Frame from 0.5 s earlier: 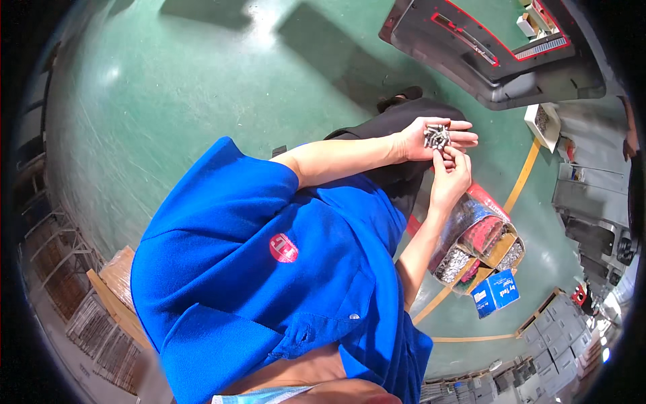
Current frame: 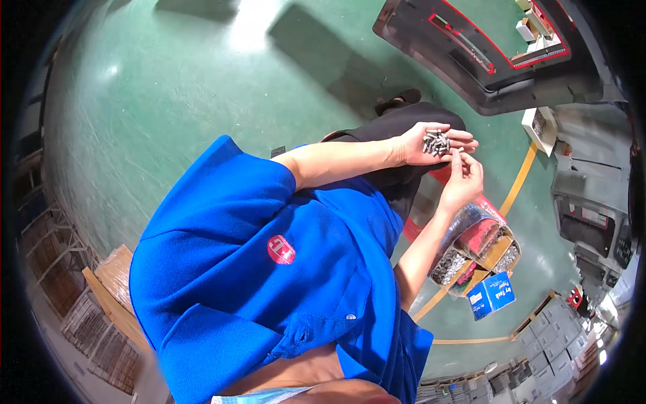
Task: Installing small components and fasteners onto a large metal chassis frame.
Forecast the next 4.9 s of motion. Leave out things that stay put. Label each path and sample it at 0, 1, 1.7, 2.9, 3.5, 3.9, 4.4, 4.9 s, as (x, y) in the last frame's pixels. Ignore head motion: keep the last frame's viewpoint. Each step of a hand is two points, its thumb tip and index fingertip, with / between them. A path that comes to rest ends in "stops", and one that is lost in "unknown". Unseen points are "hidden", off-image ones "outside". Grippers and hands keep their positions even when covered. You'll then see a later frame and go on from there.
single silver screw: hidden hidden hidden hidden (448, 159) (444, 156) (515, 163) (591, 168)
right hand: (456, 153)/(460, 152) (459, 153)/(464, 151) (440, 148)/(447, 142) (437, 153)/(440, 146) (448, 164)/(456, 163) (445, 160)/(449, 159) (515, 169)/(518, 168) (589, 169)/(591, 171)

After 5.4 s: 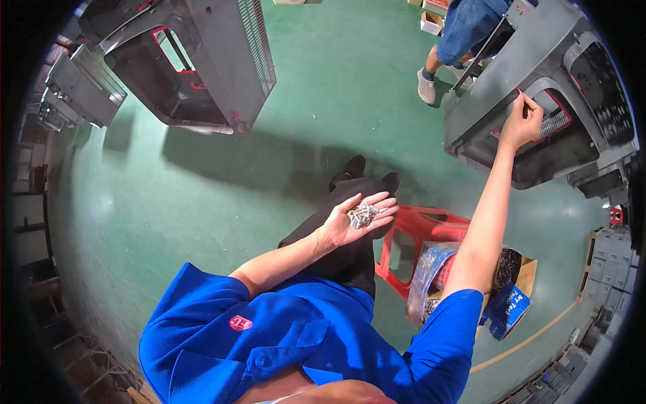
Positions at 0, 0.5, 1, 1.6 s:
single silver screw: (520, 91) (504, 89) (485, 77) (470, 88)
right hand: (519, 94)/(522, 95) (501, 94)/(506, 94) (481, 80)/(489, 82) (385, 206)/(387, 201)

